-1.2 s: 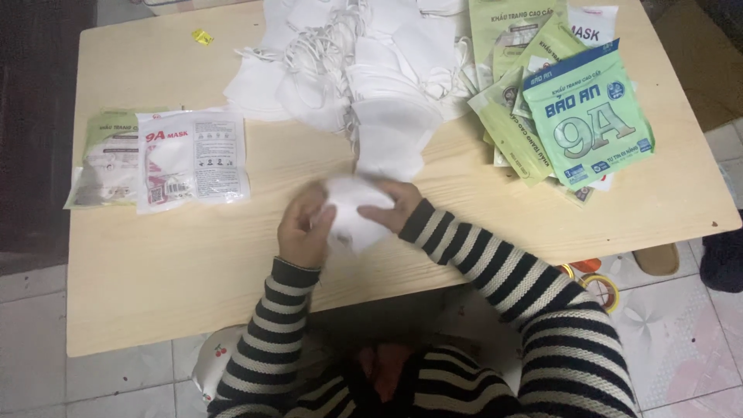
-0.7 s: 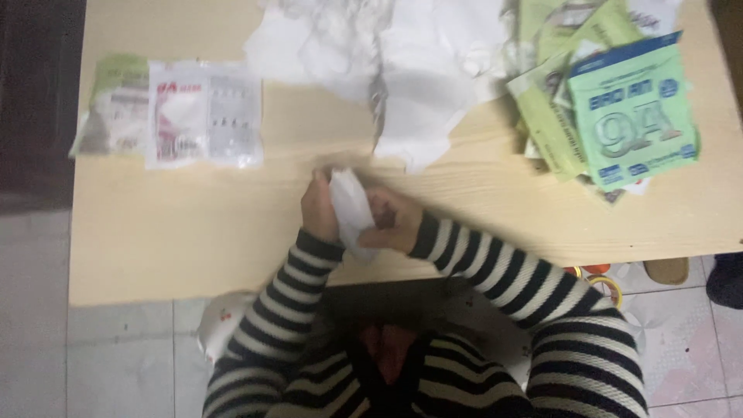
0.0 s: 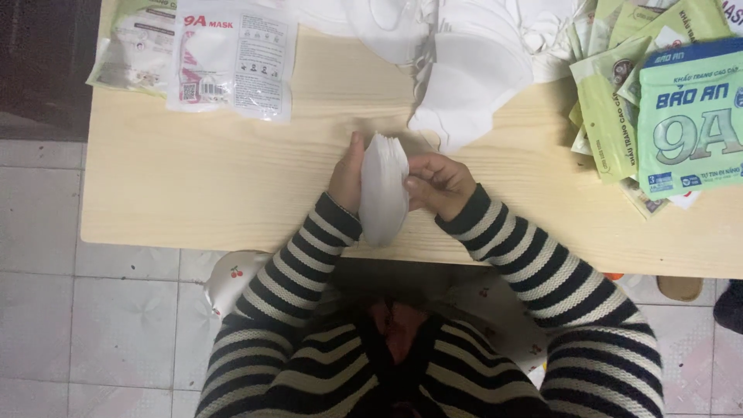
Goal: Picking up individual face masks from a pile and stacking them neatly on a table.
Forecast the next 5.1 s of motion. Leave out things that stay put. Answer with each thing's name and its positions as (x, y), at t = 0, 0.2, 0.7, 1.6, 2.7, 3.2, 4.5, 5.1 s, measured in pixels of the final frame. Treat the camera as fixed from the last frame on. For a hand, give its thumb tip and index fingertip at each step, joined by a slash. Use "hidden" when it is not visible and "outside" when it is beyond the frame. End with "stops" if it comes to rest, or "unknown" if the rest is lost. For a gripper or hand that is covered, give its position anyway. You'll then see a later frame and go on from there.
left hand: (356, 132)/(375, 136) (357, 128)/(386, 127) (360, 121)/(406, 142) (357, 136)/(385, 140) (364, 133)/(387, 133) (364, 129)/(391, 137) (364, 132)/(386, 141) (369, 134)/(387, 134)
right hand: (407, 184)/(398, 167) (409, 172)/(406, 139) (394, 192)/(390, 165) (404, 189)/(401, 157) (392, 202)/(393, 170) (405, 185)/(406, 143) (397, 198)/(397, 167) (401, 192)/(397, 164)

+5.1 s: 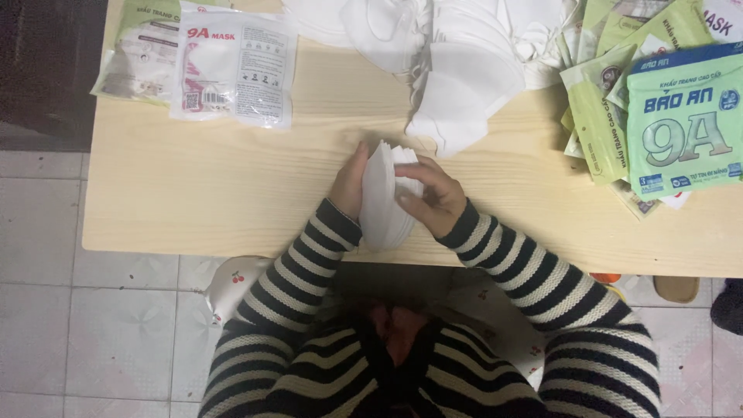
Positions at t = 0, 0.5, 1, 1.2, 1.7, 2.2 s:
right hand: (397, 198)/(393, 170) (397, 200)/(393, 168) (402, 188)/(397, 155) (397, 199)/(394, 168) (397, 193)/(393, 156) (395, 200)/(395, 169)

